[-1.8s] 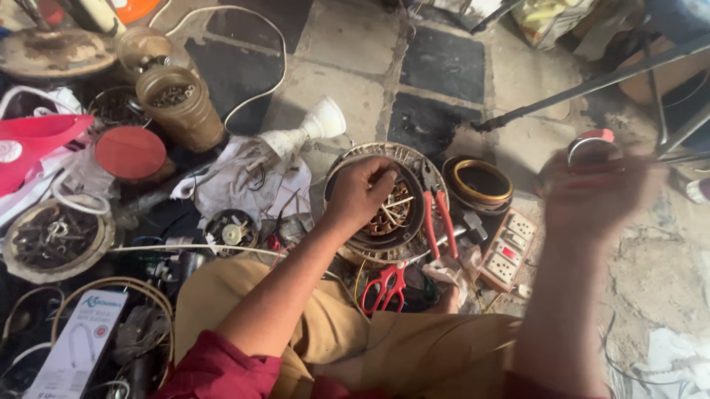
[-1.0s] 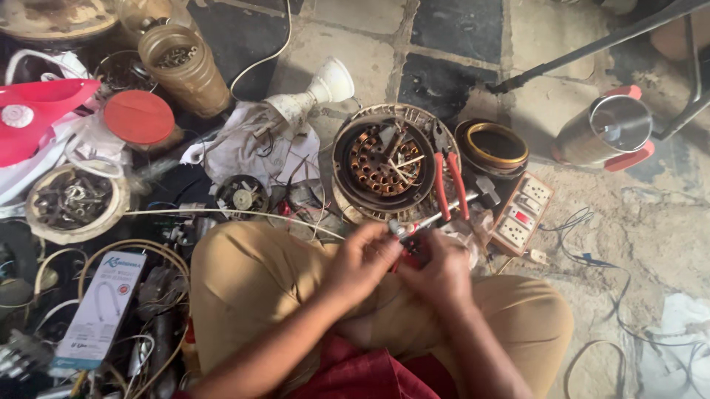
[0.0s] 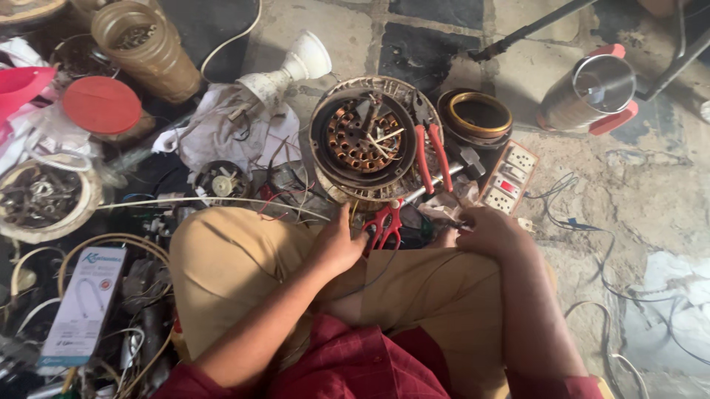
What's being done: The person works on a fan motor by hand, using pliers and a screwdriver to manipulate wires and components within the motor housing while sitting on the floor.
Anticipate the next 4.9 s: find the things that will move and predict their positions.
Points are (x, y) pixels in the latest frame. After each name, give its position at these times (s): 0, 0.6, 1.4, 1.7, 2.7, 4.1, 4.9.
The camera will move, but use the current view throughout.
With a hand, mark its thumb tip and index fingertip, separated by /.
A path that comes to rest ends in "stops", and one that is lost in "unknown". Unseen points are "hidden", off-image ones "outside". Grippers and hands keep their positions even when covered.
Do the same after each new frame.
red utility knife: (455, 225) (498, 247) (550, 273) stops
test probe with yellow wire: hidden hidden hidden (252, 204) (329, 219) (235, 150) (244, 145)
test probe with yellow wire: hidden hidden hidden hidden (331, 231) (243, 165) (255, 164)
left hand: (365, 232)/(346, 200) (408, 242)/(425, 216) (481, 216)/(477, 204) (283, 211)/(300, 193) (321, 262)/(339, 238) (234, 214)/(241, 201) (244, 198)/(253, 192)
right hand: (464, 241)/(463, 220) (549, 278)/(554, 275) (497, 206)/(493, 206) (618, 198)/(598, 205) (372, 277)/(333, 251) (529, 224)/(545, 200) (526, 205)/(529, 196)

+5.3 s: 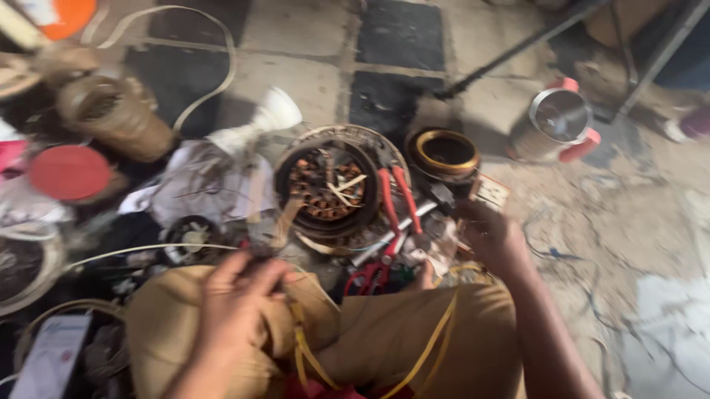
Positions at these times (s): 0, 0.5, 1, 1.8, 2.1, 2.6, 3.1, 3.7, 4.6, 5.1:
test probe with yellow wire: (254, 216) (311, 191) (287, 164) (292, 163) (295, 165) (307, 179) (307, 179) (302, 181) (274, 208) (275, 209)
test probe with yellow wire: (285, 222) (370, 207) (385, 155) (362, 162) (361, 161) (362, 158) (361, 162) (361, 162) (355, 174) (359, 164)
left hand: (275, 268)/(276, 258) (324, 243)/(326, 232) (276, 190)/(278, 181) (283, 189)/(284, 180) (283, 191)/(284, 182) (291, 207)/(287, 195) (290, 209)/(286, 197) (287, 208)/(282, 195) (267, 229)/(266, 213) (268, 229)/(267, 214)
right hand: (471, 228)/(460, 204) (364, 229)/(351, 232) (404, 177)/(400, 163) (385, 183)/(379, 170) (385, 183)/(380, 168) (384, 179)/(379, 164) (383, 182)/(377, 169) (384, 181)/(377, 167) (382, 188)/(371, 177) (385, 182)/(378, 170)

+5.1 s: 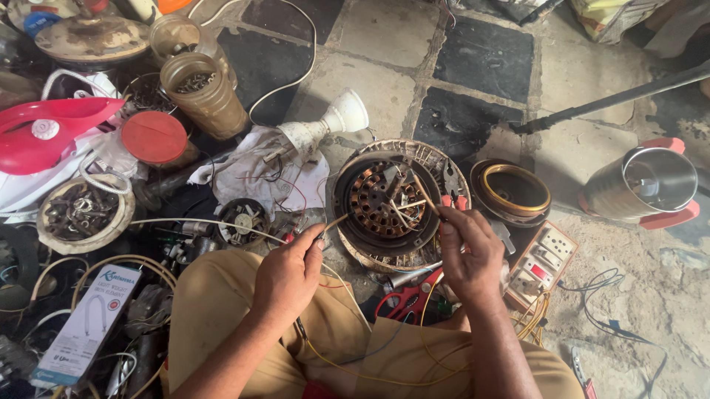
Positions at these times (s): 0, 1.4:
test probe with yellow wire: (332, 224) (292, 229)
test probe with yellow wire: (427, 197) (299, 232)
left hand: (322, 243)/(323, 226) (290, 254)/(295, 254)
right hand: (452, 221)/(446, 207) (565, 301)/(562, 276)

